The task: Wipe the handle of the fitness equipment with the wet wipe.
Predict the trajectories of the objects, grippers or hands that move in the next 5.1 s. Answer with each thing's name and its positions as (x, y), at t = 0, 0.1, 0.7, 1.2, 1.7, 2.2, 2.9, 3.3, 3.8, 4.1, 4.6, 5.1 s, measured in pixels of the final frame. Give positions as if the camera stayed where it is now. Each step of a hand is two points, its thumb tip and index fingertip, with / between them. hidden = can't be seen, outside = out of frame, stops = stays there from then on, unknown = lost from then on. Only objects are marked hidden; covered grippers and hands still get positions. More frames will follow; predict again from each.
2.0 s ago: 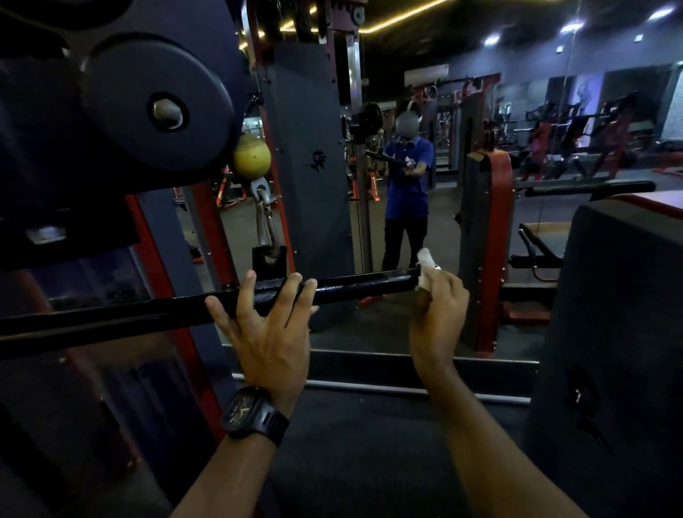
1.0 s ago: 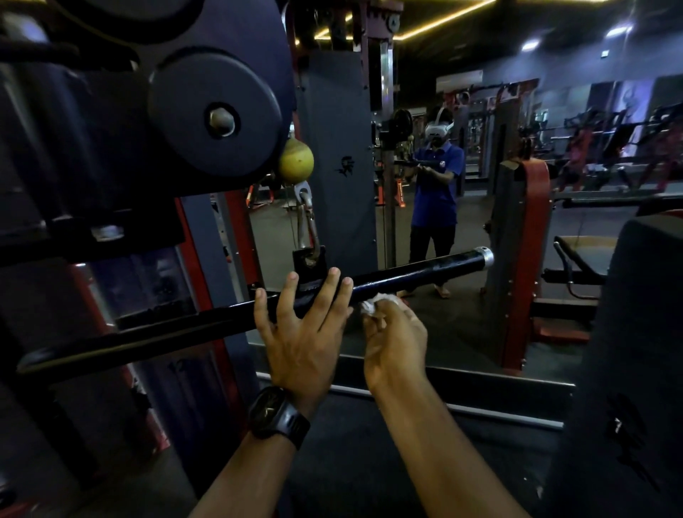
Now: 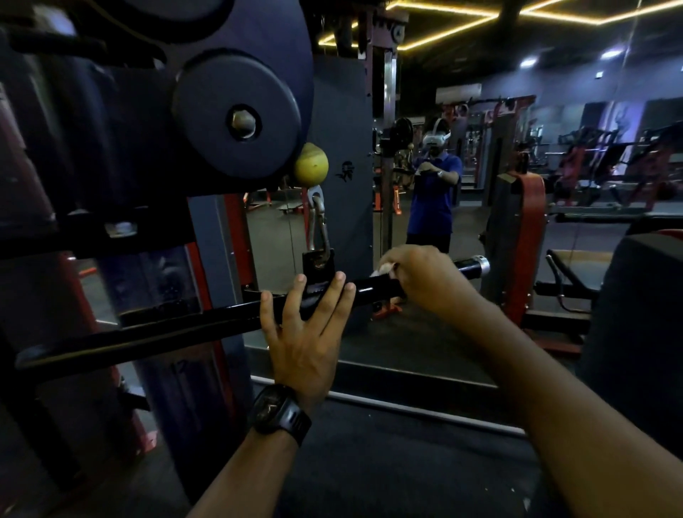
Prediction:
white wet wipe: (385, 270) (360, 281) (399, 269) (442, 261) (464, 289) (457, 274) (406, 285) (371, 296) (355, 265) (415, 244) (439, 323) (532, 453)
left hand: (329, 311)/(342, 282) (329, 311)/(346, 282) (336, 311)/(345, 279) (338, 311)/(348, 280) (341, 308)/(347, 282) (338, 306)/(342, 283) (331, 308)/(339, 286) (330, 303)/(337, 281) (326, 309)/(337, 285) (315, 310)/(331, 282) (340, 328)/(337, 290) (403, 431)/(401, 385)
right hand: (378, 277)/(360, 271) (369, 279)/(350, 278) (409, 263)/(395, 268) (442, 260)/(429, 264) (467, 292)/(468, 287) (450, 272)/(455, 261) (401, 285)/(398, 275) (360, 297)/(358, 293) (355, 303)/(351, 269) (419, 282)/(412, 247) (441, 321)/(438, 306) (538, 432)/(538, 442)

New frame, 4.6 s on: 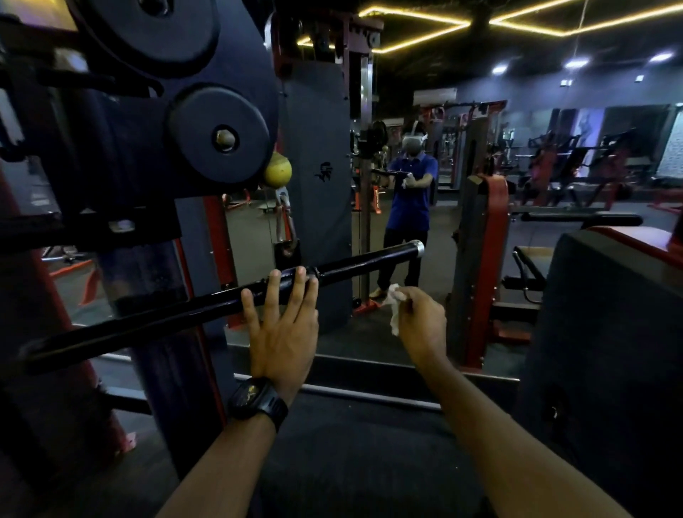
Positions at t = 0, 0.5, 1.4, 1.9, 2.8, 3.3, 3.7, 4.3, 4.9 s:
white wet wipe: (396, 305) (454, 395) hidden hidden hidden hidden hidden hidden hidden
left hand: (310, 311)/(307, 278) (359, 388)/(359, 353) unknown
right hand: (397, 304)/(395, 291) (457, 378)/(459, 387) unknown

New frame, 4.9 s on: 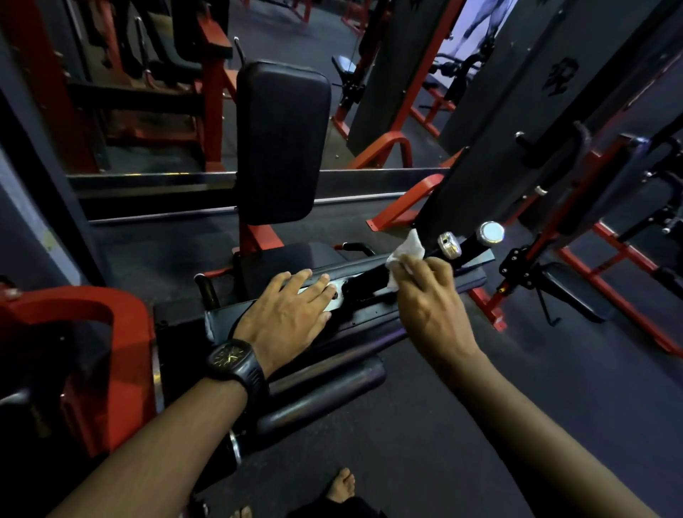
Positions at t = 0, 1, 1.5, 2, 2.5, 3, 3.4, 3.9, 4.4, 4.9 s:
white wet wipe: (404, 254) (419, 285) (401, 293) (391, 293) (359, 265) (383, 253) (379, 257) (404, 267) (432, 280) (418, 277)
right hand: (407, 283)/(403, 258) (404, 283)/(409, 284) (402, 285)/(398, 279) (384, 290)/(372, 292) (355, 304)/(354, 280) (374, 285)/(377, 265) (375, 286)/(376, 272) (415, 255)/(415, 249) (436, 283)/(438, 269) (424, 272)/(426, 261)

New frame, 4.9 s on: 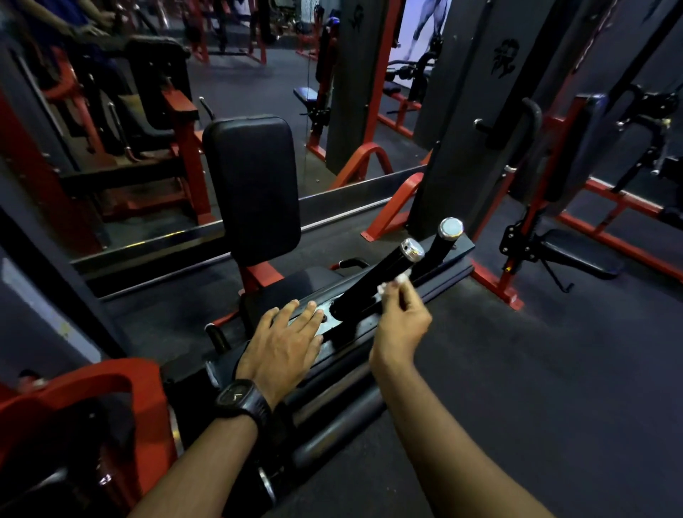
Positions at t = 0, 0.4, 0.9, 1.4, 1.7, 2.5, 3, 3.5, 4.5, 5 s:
white wet wipe: (394, 284) (386, 284) (360, 311) (381, 277) (372, 262) (350, 266) hidden hidden (399, 277) (369, 306)
right hand: (397, 279)/(398, 267) (386, 287)/(374, 286) (359, 303)/(347, 311) (384, 284)/(384, 278) (381, 282)/(376, 270) (356, 298)/(342, 274) (340, 298)/(347, 283) (363, 280)/(364, 264) (393, 276)/(397, 275) (364, 311)/(359, 313)

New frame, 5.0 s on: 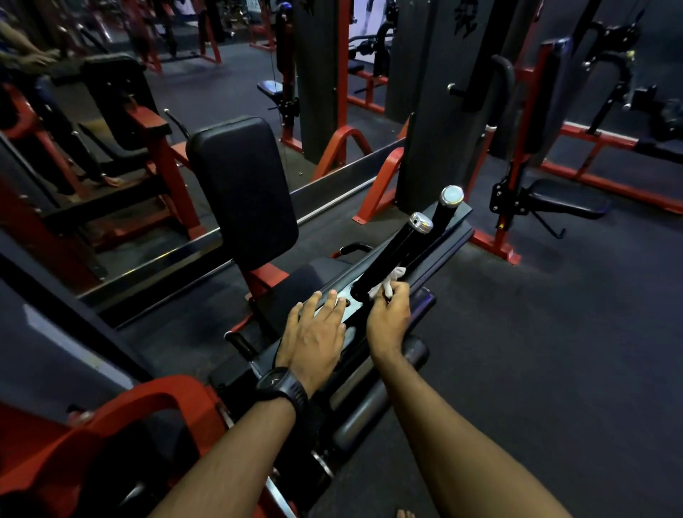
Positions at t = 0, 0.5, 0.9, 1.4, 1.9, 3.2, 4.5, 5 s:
white wet wipe: (388, 283) (406, 299) (468, 274) (481, 198) (452, 192) (437, 191) (448, 221) (455, 216)
left hand: (339, 322)/(338, 300) (373, 335)/(368, 313) (458, 278)/(450, 261) (468, 211)/(458, 192) (454, 207)/(446, 190) stops
right hand: (384, 288)/(380, 291) (413, 303)/(409, 292) (470, 272)/(471, 274) (490, 206)/(484, 195) (458, 208)/(452, 191) (453, 215)/(446, 199) (442, 225)/(451, 218) (446, 219)/(452, 213)

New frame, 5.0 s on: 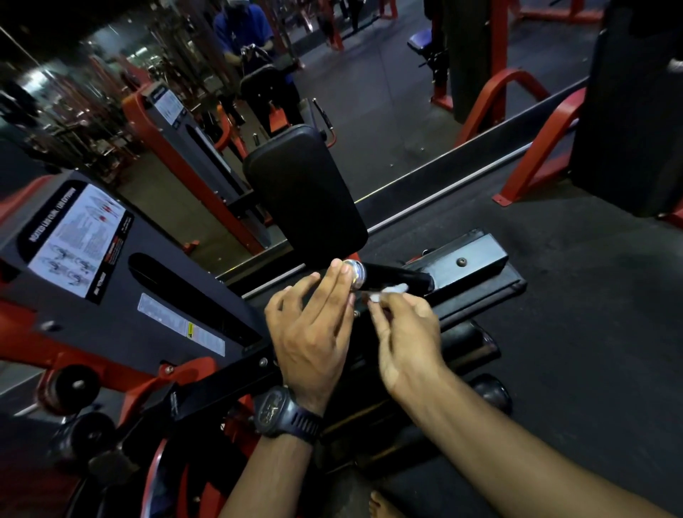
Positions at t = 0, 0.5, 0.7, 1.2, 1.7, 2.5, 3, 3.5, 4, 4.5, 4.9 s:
white wet wipe: (391, 292) (413, 296) (404, 293) (339, 247) (377, 261) (407, 266) (425, 272) (401, 294) (389, 295) (377, 295) (383, 296)
right hand: (375, 293)/(381, 288) (403, 298)/(407, 295) (396, 297)/(404, 295) (359, 258)/(344, 244) (391, 271)/(362, 262) (415, 273)/(391, 268) (423, 294)/(420, 283) (384, 294)/(393, 289) (374, 292)/(384, 288) (364, 292)/(374, 288) (357, 294)/(364, 284)

